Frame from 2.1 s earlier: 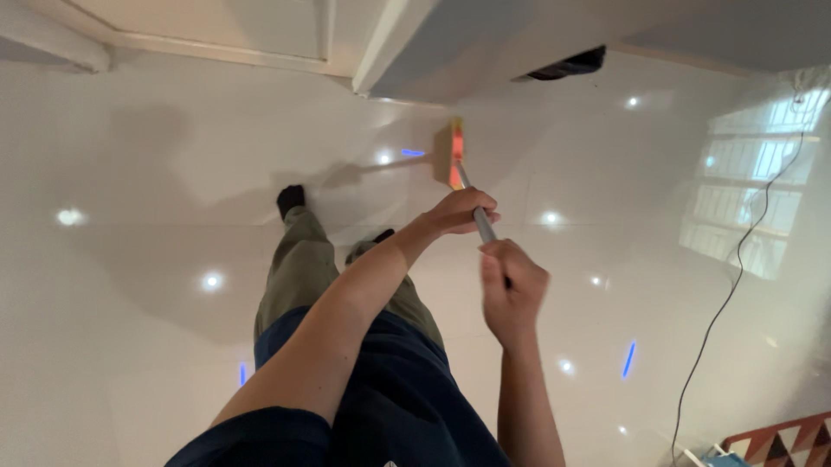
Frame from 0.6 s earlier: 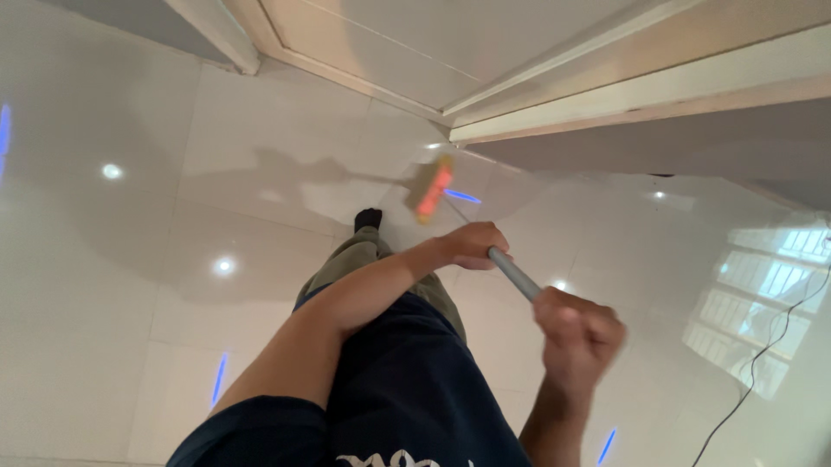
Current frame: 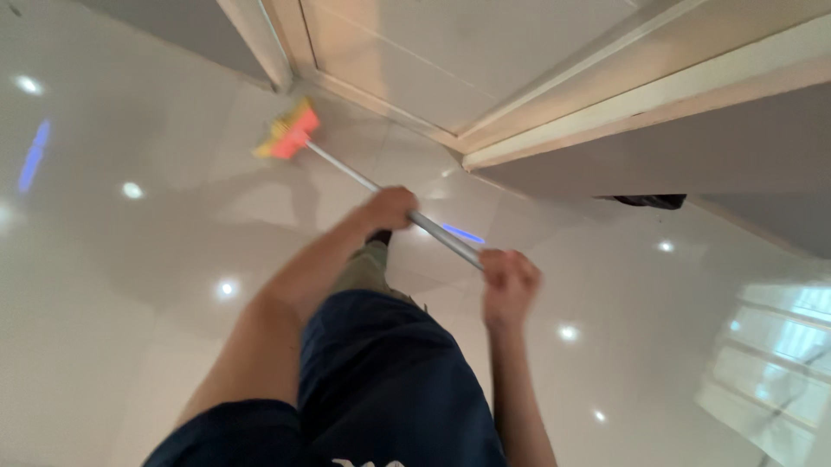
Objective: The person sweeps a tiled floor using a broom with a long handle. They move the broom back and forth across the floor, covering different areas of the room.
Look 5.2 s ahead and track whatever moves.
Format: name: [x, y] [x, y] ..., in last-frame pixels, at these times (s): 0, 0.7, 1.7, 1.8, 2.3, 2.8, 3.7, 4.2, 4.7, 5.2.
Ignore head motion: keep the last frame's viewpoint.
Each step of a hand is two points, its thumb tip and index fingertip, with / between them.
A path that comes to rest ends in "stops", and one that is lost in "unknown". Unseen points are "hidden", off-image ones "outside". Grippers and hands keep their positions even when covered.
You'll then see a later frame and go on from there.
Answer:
long-handled broom with orange head and yellow bristles: [379, 192] [470, 287] [349, 180] [377, 185] [328, 127] [226, 130] [306, 305] [212, 251] [120, 154] [120, 181]
left hand: [406, 222]/[406, 218] [487, 304]/[479, 304] [405, 221]/[395, 220] [423, 225]/[416, 221] [382, 173]/[376, 172] [282, 162]/[282, 161] [367, 316]/[361, 313] [292, 274]/[286, 270] [200, 195]/[200, 195] [235, 232]/[232, 230]
right hand: [509, 252]/[507, 280] [471, 315]/[474, 342] [488, 197]/[463, 242] [463, 176]/[444, 225] [379, 116]/[383, 172] [292, 134]/[295, 170] [282, 353]/[276, 364] [187, 294]/[190, 343] [151, 203]/[137, 227] outside

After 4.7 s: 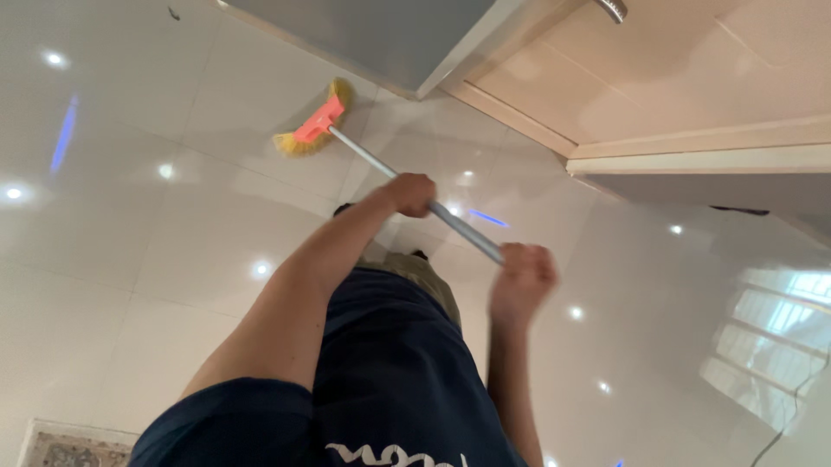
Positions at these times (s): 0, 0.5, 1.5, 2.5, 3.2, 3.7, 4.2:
long-handled broom with orange head and yellow bristles: [408, 187] [485, 226] [436, 161] [306, 158] [404, 314] [222, 176] [213, 134]
left hand: [425, 214]/[422, 213] [523, 259]/[509, 256] [478, 198]/[473, 195] [344, 186]/[344, 186] [431, 330]/[428, 325] [287, 210]/[283, 211] [287, 182]/[283, 179]
right hand: [532, 249]/[524, 269] [597, 243]/[576, 262] [674, 238]/[660, 241] [415, 221]/[413, 248] [385, 362]/[395, 372] [307, 244]/[310, 276] [303, 208]/[313, 209]

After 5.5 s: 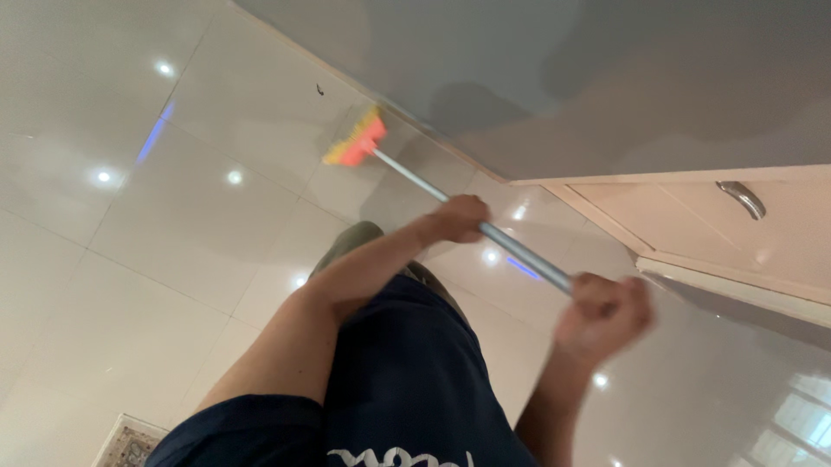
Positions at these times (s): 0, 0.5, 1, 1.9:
long-handled broom with orange head and yellow bristles: [452, 205] [501, 218] [347, 108] [445, 159]
left hand: [480, 233]/[474, 230] [516, 245]/[513, 245] [384, 137]/[380, 134] [457, 191]/[460, 192]
right hand: [633, 283]/[617, 313] [504, 214]/[506, 237] [438, 117]/[435, 137] [450, 135]/[463, 173]

